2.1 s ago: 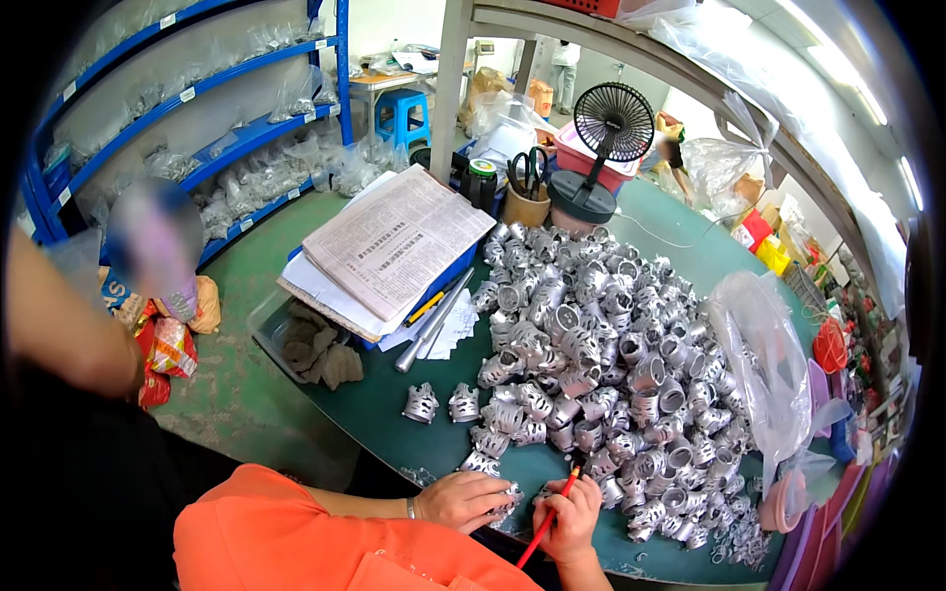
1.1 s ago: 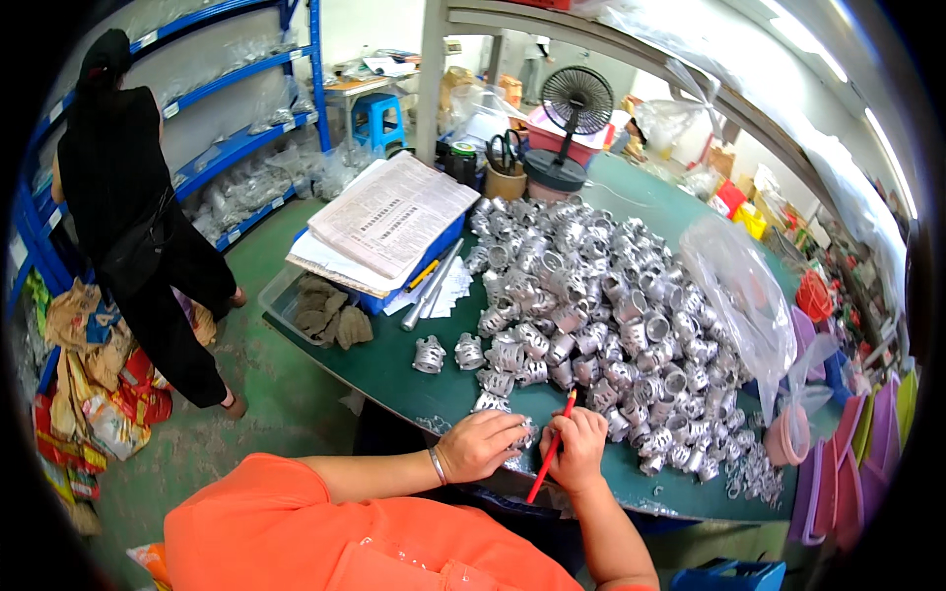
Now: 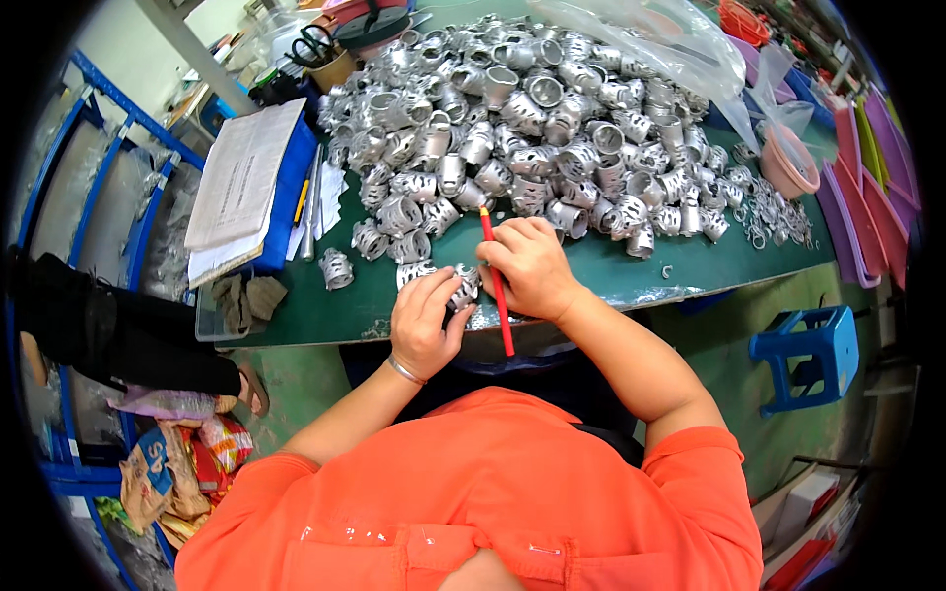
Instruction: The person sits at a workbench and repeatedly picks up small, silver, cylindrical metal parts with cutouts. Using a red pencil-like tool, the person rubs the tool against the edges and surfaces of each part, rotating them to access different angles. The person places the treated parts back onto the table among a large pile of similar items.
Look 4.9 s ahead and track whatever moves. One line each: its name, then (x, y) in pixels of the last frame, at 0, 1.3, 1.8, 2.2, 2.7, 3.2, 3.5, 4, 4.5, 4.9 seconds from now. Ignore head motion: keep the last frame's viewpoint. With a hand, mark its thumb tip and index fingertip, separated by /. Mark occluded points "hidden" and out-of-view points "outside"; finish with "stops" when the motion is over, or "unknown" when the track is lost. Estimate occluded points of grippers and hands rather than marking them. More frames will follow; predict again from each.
red pencil-like deburring tool: (497, 284) (499, 281) (505, 276) (510, 278) (430, 242) (453, 250) (475, 213) (491, 212) (492, 215) (505, 231)
silver cylindrical part with cutouts: (463, 287) (464, 287) (468, 259) (443, 253) hidden hidden hidden hidden hidden hidden
silver cylindrical part with cutouts: (399, 216) (399, 216) (399, 216) (399, 216) (397, 216) (414, 236) (406, 214) (432, 219) (438, 227) (448, 239)
left hand: (465, 307)/(459, 280) (466, 310)/(458, 282) (466, 274)/(463, 248) (446, 303)/(442, 275) (427, 289)/(417, 270) (390, 230)/(413, 228) (394, 220)/(402, 197) (427, 245)/(425, 208) (434, 254)/(427, 214) (446, 268)/(434, 229)
right hand: (489, 268)/(487, 254) (490, 267)/(488, 254) (496, 261)/(490, 247) (500, 263)/(495, 251) (420, 228)/(416, 211) (431, 248)/(434, 230) (434, 225)/(456, 182) (449, 236)/(468, 187) (453, 233)/(470, 196) (465, 244)/(479, 209)

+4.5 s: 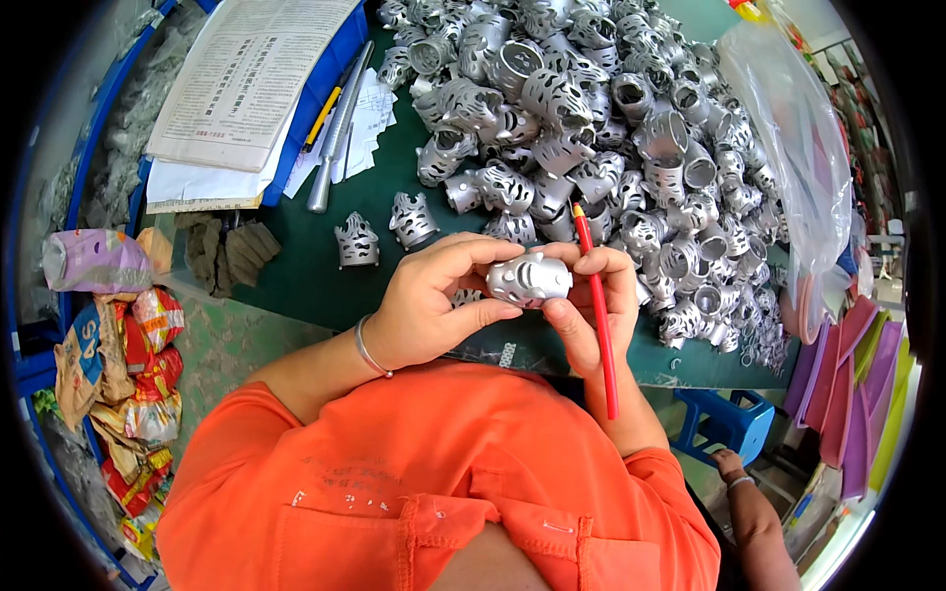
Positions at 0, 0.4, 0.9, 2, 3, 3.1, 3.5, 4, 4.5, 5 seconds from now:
red pencil-like deburring tool: (600, 312) (602, 331) (609, 345) (600, 352) (602, 370) (603, 371) (614, 370) (608, 375) (602, 373) (596, 374)
silver cylindrical part with cutouts: (529, 281) (533, 299) (543, 309) (538, 329) (537, 347) (539, 347) (548, 353) (540, 356) (535, 357) (524, 351)
left hand: (510, 307)/(518, 253) (516, 327)/(520, 276) (520, 340)/(525, 286) (517, 358)/(528, 301) (509, 375)/(542, 332) (509, 378)/(542, 335) (516, 375)/(543, 319) (513, 371)/(540, 329) (507, 361)/(523, 325) (513, 372)/(526, 312)
right hand: (549, 305)/(581, 263) (555, 323)/(582, 281) (549, 343)/(598, 298) (529, 362)/(587, 318) (512, 394)/(589, 347) (512, 392)/(588, 345) (536, 399)/(602, 349) (538, 381)/(595, 363) (532, 380)/(589, 366) (529, 375)/(581, 366)

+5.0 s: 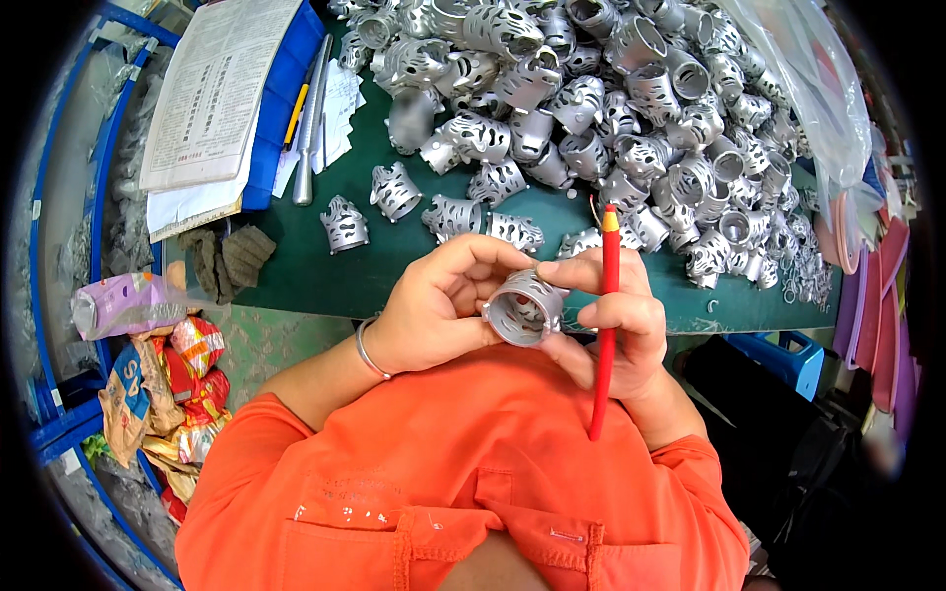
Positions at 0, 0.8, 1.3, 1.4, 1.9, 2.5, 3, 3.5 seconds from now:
red pencil-like deburring tool: (608, 324) (623, 304) (612, 306) (611, 307) (616, 313) (597, 315) (591, 295) (595, 301)
silver cylindrical part with cutouts: (523, 307) (535, 274) (528, 263) (528, 264) (530, 267) (514, 258) stops
left hand: (517, 333)/(521, 264) (495, 288)/(513, 231) (512, 307)/(495, 233) (510, 308)/(494, 235) (509, 314)/(511, 207) (516, 309)/(488, 211) (499, 292)/(512, 232) (511, 299)/(511, 251)
right hand: (534, 334)/(585, 315) (539, 310)/(608, 270) (537, 308)/(595, 270) (537, 308)/(593, 271) (535, 309)/(598, 279) (531, 302)/(576, 273) (514, 302)/(569, 253) (521, 305)/(573, 257)

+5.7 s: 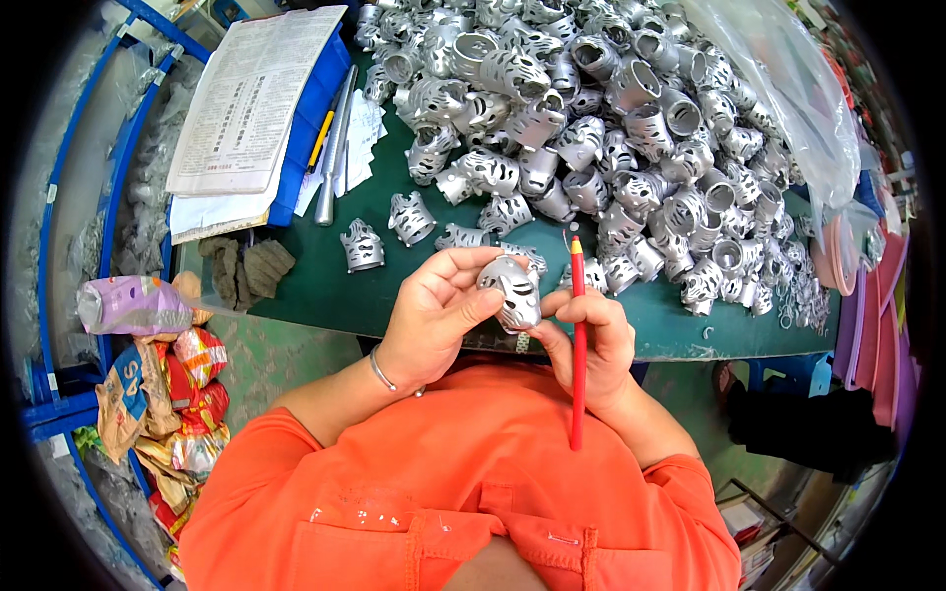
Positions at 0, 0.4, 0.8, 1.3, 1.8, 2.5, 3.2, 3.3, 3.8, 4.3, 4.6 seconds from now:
red pencil-like deburring tool: (578, 343) (575, 342) (573, 342) (570, 337) (570, 339) (565, 330) (560, 321) (558, 320) (558, 320) (554, 340) (564, 341)
silver cylindrical part with cutouts: (510, 291) (512, 284) (509, 284) (506, 284) (505, 288) (507, 285) (506, 281) (506, 280) (507, 278) (515, 316) (516, 315)
left hand: (494, 288)/(501, 253) (516, 313)/(511, 246) (518, 332)/(502, 249) (514, 330)/(498, 250) (519, 325)/(501, 255) (518, 327)/(495, 254) (508, 308)/(483, 262) (507, 305)/(483, 260) (508, 304)/(484, 261) (500, 302)/(499, 281) (508, 316)/(506, 280)
right hand: (528, 324)/(560, 317) (529, 320)/(556, 312) (529, 320)/(552, 306) (527, 318)/(550, 306) (530, 318)/(550, 308) (527, 314)/(544, 310) (538, 293)/(547, 293) (539, 291)/(548, 291) (542, 290)/(546, 293) (531, 324)/(537, 324) (539, 319)/(547, 325)

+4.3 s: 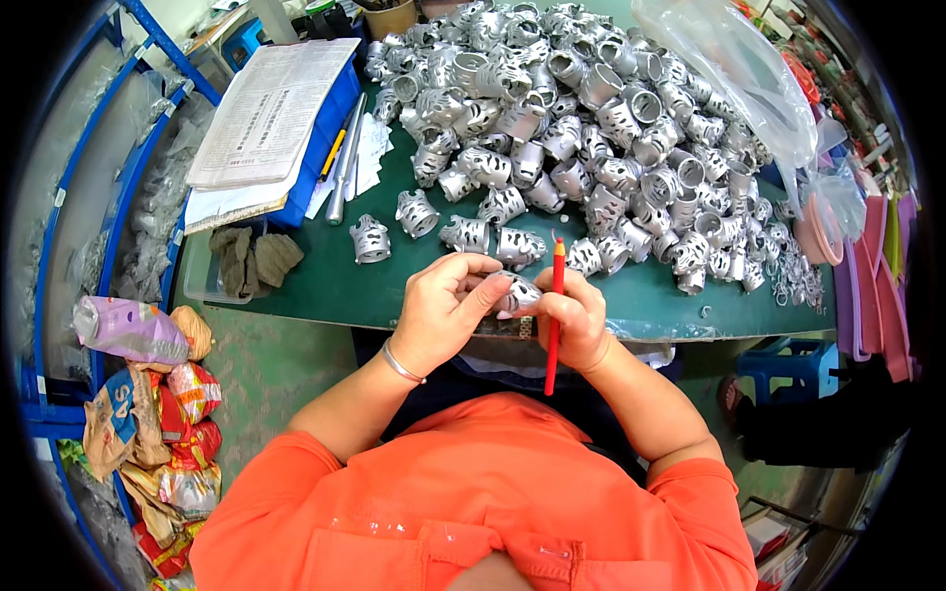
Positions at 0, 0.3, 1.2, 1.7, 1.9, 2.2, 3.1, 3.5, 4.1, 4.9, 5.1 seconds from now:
red pencil-like deburring tool: (556, 318) (565, 315) (641, 338) (598, 287) (605, 307) (610, 322) (608, 314) (605, 314) (597, 322) stops
silver cylindrical part with cutouts: (516, 295) (516, 294) (534, 375) hidden hidden hidden hidden hidden hidden hidden hidden
silver cylindrical part with cutouts: (582, 257) (582, 257) (582, 257) (571, 265) (566, 281) (559, 295) (531, 306) stops
left hand: (501, 277)/(498, 264) (509, 294)/(505, 264) (520, 388)/(541, 347) (505, 365)/(503, 347) (515, 365)/(517, 346) (517, 393)/(527, 367) (515, 309)/(523, 286) (511, 305)/(520, 287) (508, 295)/(520, 291) stops
right hand: (532, 308)/(538, 299) (539, 301)/(547, 295) (597, 322)/(611, 303) (590, 278)/(585, 250) (573, 303)/(596, 265) (565, 323)/(600, 279) (573, 295)/(579, 275) (568, 292)/(573, 273) (560, 299)/(562, 285) (564, 294)/(563, 284) (555, 309)/(561, 286)

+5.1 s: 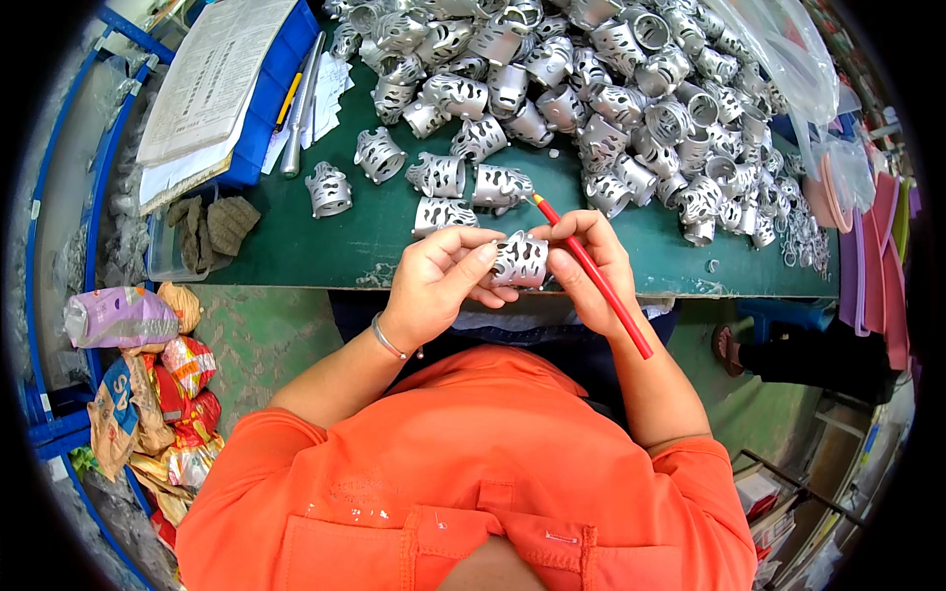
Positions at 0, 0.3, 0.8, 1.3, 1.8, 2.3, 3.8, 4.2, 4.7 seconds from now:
silver cylindrical part with cutouts: (517, 262) (520, 261) (521, 263) (523, 262) (515, 257) (524, 259) (521, 279) stops
left hand: (488, 247)/(504, 239) (491, 253)/(501, 237) (494, 260)/(500, 239) (507, 271)/(508, 238) (508, 287)/(499, 231) (517, 286)/(511, 229) (514, 307)/(518, 253) (512, 305)/(516, 259) (514, 313)/(512, 254)
right hand: (545, 261)/(552, 232) (530, 290)/(552, 236) (535, 293)/(559, 239) (545, 283)/(570, 228) (540, 268)/(553, 230) (543, 287)/(573, 229) (544, 307)/(569, 247) (543, 308)/(559, 252) (539, 309)/(557, 240)

